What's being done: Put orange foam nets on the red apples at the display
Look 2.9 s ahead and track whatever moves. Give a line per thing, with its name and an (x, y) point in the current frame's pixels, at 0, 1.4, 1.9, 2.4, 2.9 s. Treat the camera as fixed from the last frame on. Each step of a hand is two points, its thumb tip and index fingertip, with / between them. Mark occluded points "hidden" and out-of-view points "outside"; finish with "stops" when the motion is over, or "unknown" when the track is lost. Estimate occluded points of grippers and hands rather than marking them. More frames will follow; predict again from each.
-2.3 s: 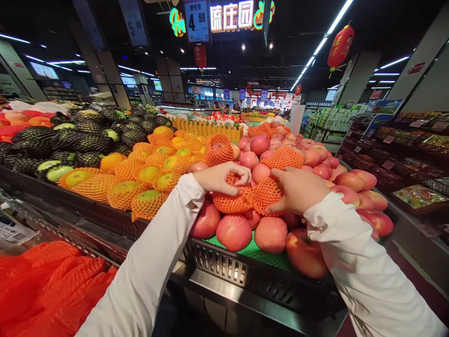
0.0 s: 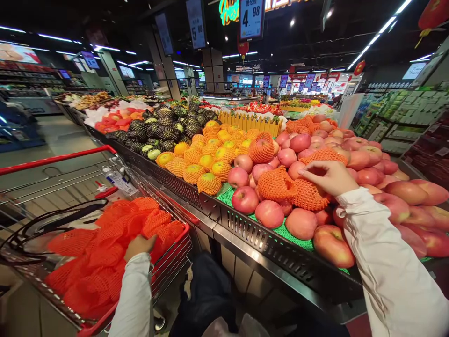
orange foam net: hidden (225, 261) (217, 253) (229, 269) (220, 270)
left hand: (160, 234)/(147, 242) (227, 262)/(225, 248) (216, 244)/(205, 240) (215, 241)/(214, 239) (220, 259)/(211, 260)
right hand: (298, 173)/(301, 174) (229, 269)/(235, 259) (233, 257)/(227, 253) (231, 261)/(232, 259) (232, 255)/(234, 250)

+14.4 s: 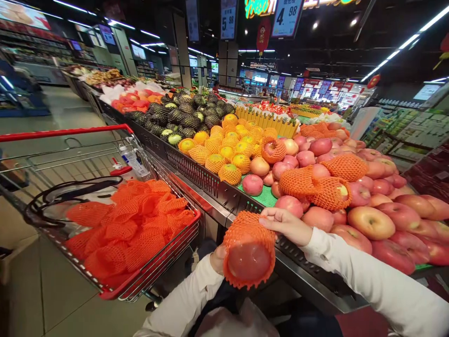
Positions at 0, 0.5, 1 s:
orange foam net: (249, 239) (272, 184) (274, 186)
red apple: (248, 256) (269, 184) (271, 186)
right hand: (260, 222)/(260, 224) (422, 266)/(406, 235) unknown

